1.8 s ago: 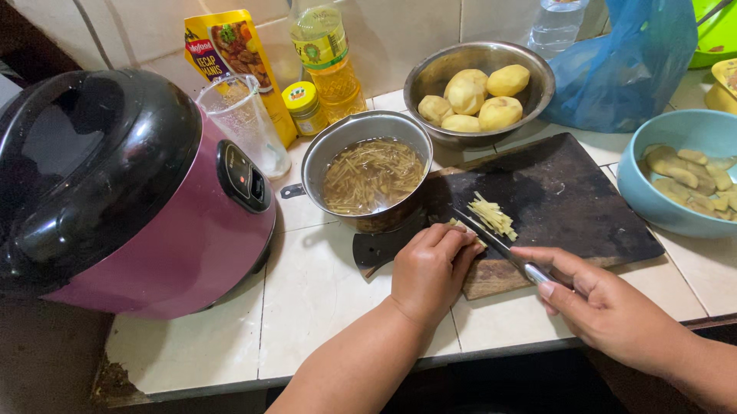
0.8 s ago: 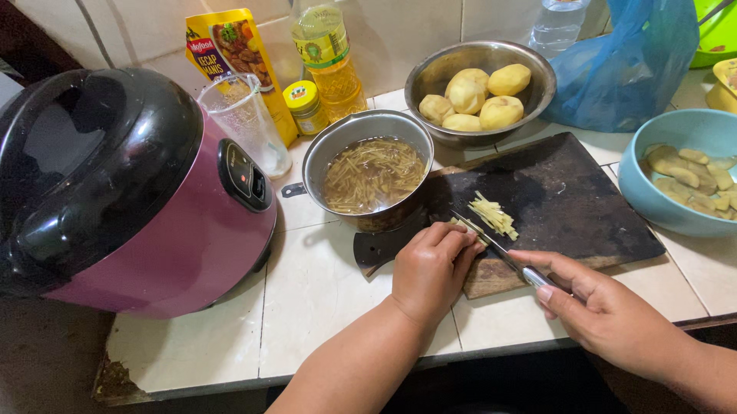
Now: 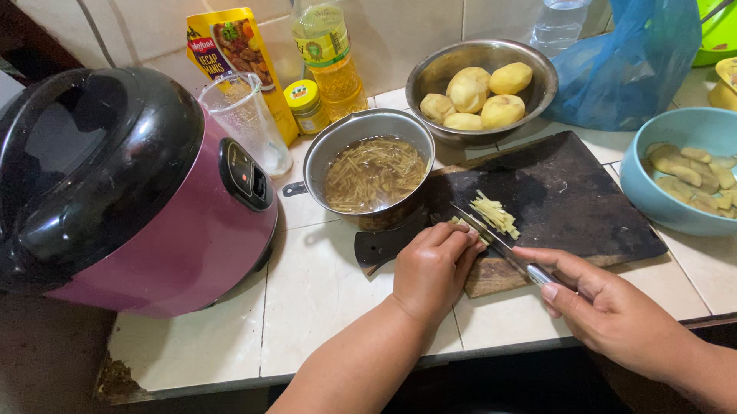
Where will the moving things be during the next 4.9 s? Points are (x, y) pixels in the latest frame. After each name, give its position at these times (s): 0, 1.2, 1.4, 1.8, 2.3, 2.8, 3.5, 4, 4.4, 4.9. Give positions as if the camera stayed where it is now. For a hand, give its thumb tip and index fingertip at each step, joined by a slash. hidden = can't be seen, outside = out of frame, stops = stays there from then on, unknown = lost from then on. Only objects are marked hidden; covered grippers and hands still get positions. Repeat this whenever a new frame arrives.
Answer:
kitchen knife with metal handle: (521, 261) (518, 264) (518, 265) (517, 264) (510, 261) (501, 251) (513, 255) (518, 252) (512, 261) (509, 262)
right hand: (541, 294)/(524, 259) (541, 296)/(517, 259) (538, 293)/(513, 257) (538, 292)/(518, 262) (531, 287)/(506, 256) (514, 271)/(488, 244) (529, 278)/(503, 247) (533, 276)/(509, 246) (532, 290)/(508, 255) (527, 292)/(502, 254)

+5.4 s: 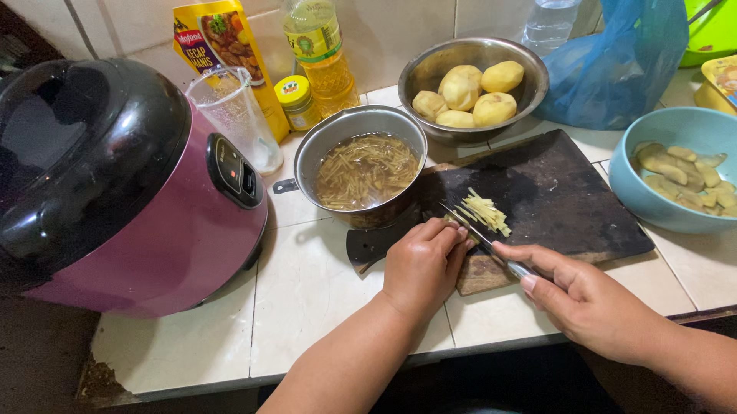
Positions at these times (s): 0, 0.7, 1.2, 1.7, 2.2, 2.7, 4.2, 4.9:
kitchen knife with metal handle: (502, 259) (507, 255) (506, 258) (490, 245) (517, 256) (514, 265) (514, 268) (519, 259)
right hand: (520, 285)/(495, 253) (523, 271)/(500, 244) (528, 285)/(503, 251) (505, 265)/(480, 238) (539, 279)/(517, 249) (537, 297)/(512, 261) (535, 294)/(514, 264) (541, 286)/(521, 256)

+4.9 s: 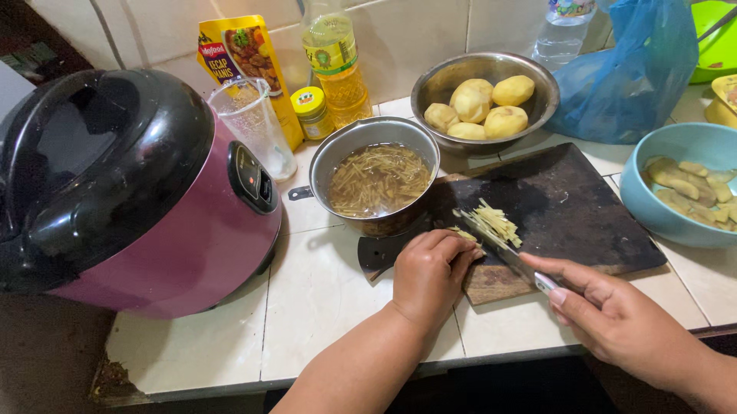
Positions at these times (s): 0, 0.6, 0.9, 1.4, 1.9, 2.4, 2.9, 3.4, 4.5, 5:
kitchen knife with metal handle: (527, 271) (520, 277) (510, 271) (521, 267) (519, 280) (507, 271) (520, 274) stops
right hand: (550, 298)/(529, 269) (542, 305)/(518, 273) (529, 297)/(505, 265) (543, 294)/(524, 263) (541, 308)/(518, 270) (525, 293)/(502, 261) (541, 301)/(517, 267) stops

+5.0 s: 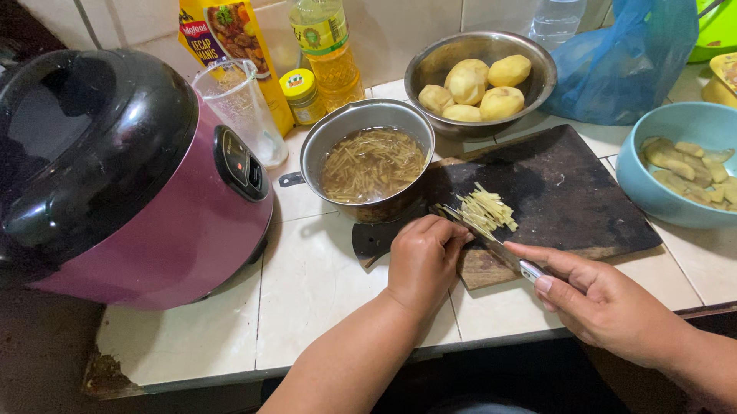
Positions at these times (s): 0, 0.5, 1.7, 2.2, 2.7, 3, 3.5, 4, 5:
kitchen knife with metal handle: (514, 261) (511, 261) (500, 248) (514, 246) (518, 248) (514, 251) (513, 253) (520, 252) (506, 179)
left hand: (466, 236)/(461, 236) (464, 237)/(460, 236) (467, 237)/(461, 236) (450, 231)/(456, 223) (452, 239)/(459, 225) (452, 240)/(459, 227) (455, 241)/(460, 230) (452, 237)/(455, 227) (458, 238)/(460, 197)
right hand: (535, 286)/(511, 252) (533, 287)/(509, 253) (514, 264)/(489, 234) (533, 270)/(509, 235) (534, 271)/(512, 237) (533, 276)/(509, 241) (535, 280)/(511, 248) (540, 279)/(516, 244) (534, 207)/(508, 168)

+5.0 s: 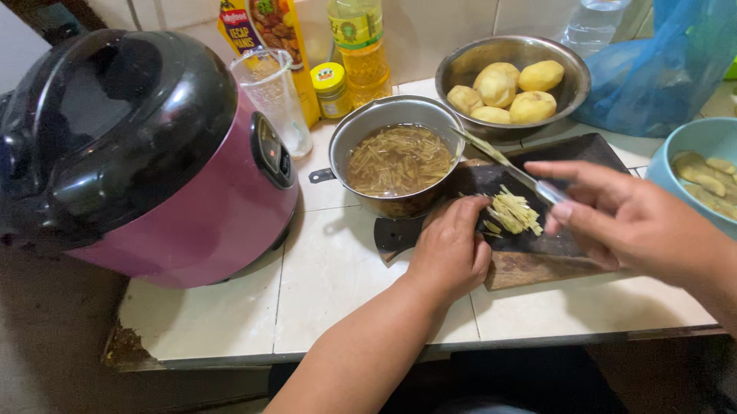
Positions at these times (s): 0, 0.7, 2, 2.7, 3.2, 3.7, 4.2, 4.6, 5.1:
kitchen knife with metal handle: (532, 184) (470, 153) (487, 157) (530, 160) (562, 163) (547, 150) (479, 145) (478, 152) (490, 157)
small clump of potato strips: (484, 146) (417, 139) (436, 150) (471, 155) (496, 158) (480, 143) hidden hidden hidden
left hand: (478, 239)/(484, 198) (481, 229)/(481, 190) (479, 226)/(466, 165) (476, 224)/(464, 166) (476, 223)/(464, 164) (478, 225)/(466, 164) (482, 227)/(473, 174) (480, 227)/(471, 173) (480, 226)/(467, 170)
right hand: (560, 213)/(533, 173) (484, 177)/(476, 143) (504, 184)/(492, 148) (561, 188)/(543, 159) (594, 194)/(580, 164) (588, 182)/(571, 148) (501, 142)/(484, 135) (505, 148)/(483, 144) (519, 151)/(496, 150)

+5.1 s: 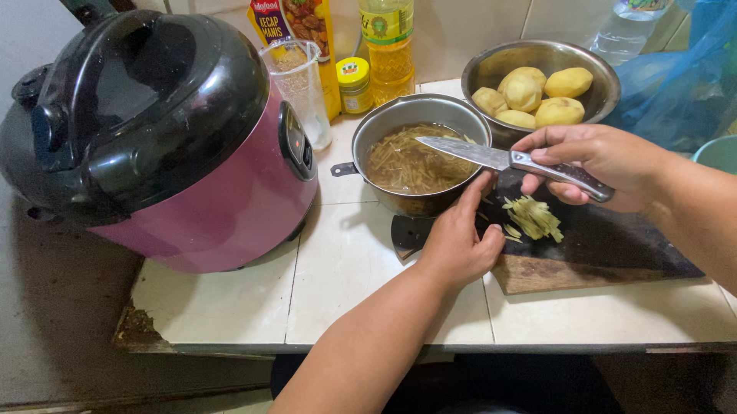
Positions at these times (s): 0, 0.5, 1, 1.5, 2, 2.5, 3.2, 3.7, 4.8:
kitchen knife with metal handle: (510, 160) (541, 167) (586, 184) (622, 229) (615, 257) (612, 257) (607, 256) (606, 259) (572, 267)
left hand: (496, 229)/(487, 171) (493, 228)/(483, 165) (491, 226)/(483, 163) (495, 218)/(507, 189) (465, 224)/(485, 194) (479, 217)/(498, 180) (480, 231)/(501, 190) (500, 233)/(504, 184) (521, 239)/(532, 213)
right hand: (541, 155)/(516, 154) (572, 164)/(546, 159) (624, 183)/(597, 176) (662, 265)/(647, 239) (644, 290)/(634, 260) (644, 292)/(632, 261) (638, 290)/(628, 263) (642, 280)/(618, 251) (592, 289)/(576, 262)

